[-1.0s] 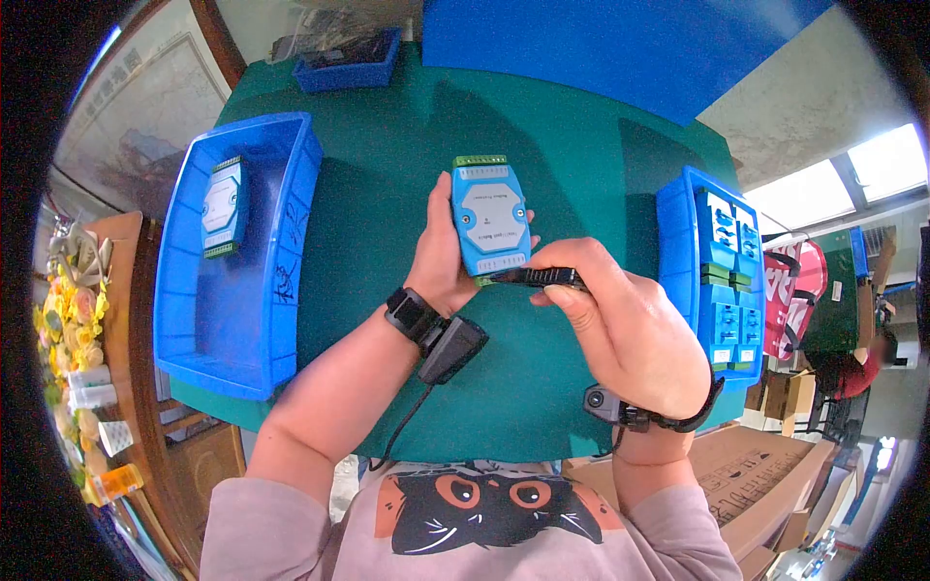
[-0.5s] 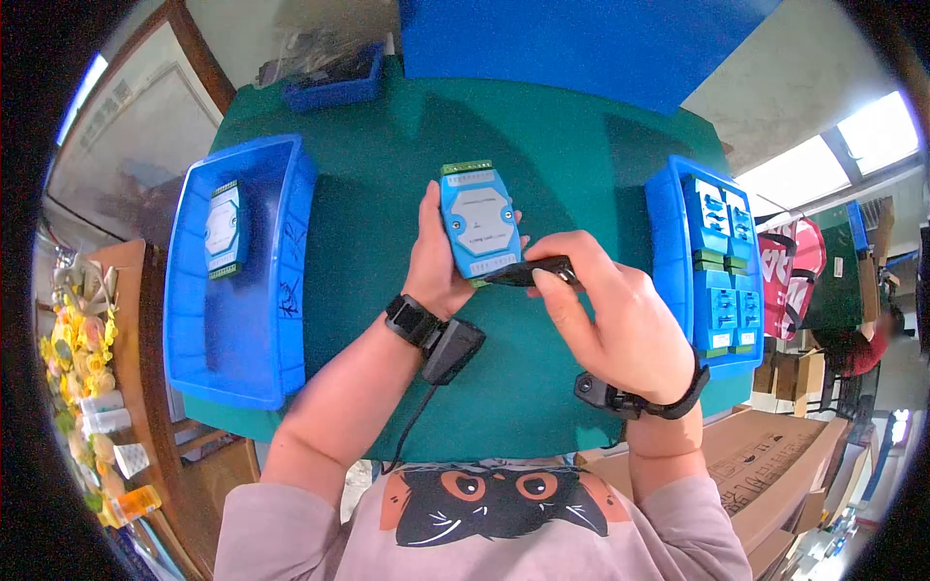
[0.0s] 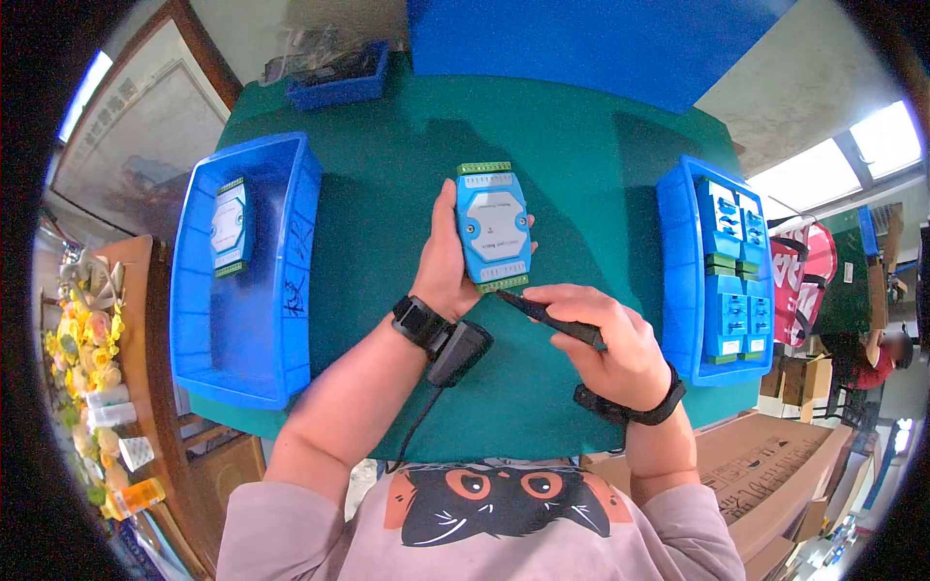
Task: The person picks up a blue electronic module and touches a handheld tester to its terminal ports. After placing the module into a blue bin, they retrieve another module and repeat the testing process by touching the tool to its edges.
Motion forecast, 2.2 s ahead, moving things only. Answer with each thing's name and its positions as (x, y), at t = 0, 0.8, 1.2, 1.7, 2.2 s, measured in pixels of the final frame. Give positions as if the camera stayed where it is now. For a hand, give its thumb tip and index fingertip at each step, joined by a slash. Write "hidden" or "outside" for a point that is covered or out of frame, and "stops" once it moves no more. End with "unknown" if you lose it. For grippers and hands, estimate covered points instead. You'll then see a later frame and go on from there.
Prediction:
black pen-shaped tester: (554, 318) (557, 311) (568, 295) stops
right hand: (549, 337)/(556, 309) (554, 329)/(565, 298) (574, 288)/(582, 282) (586, 290)/(581, 271) (594, 276)/(586, 268)

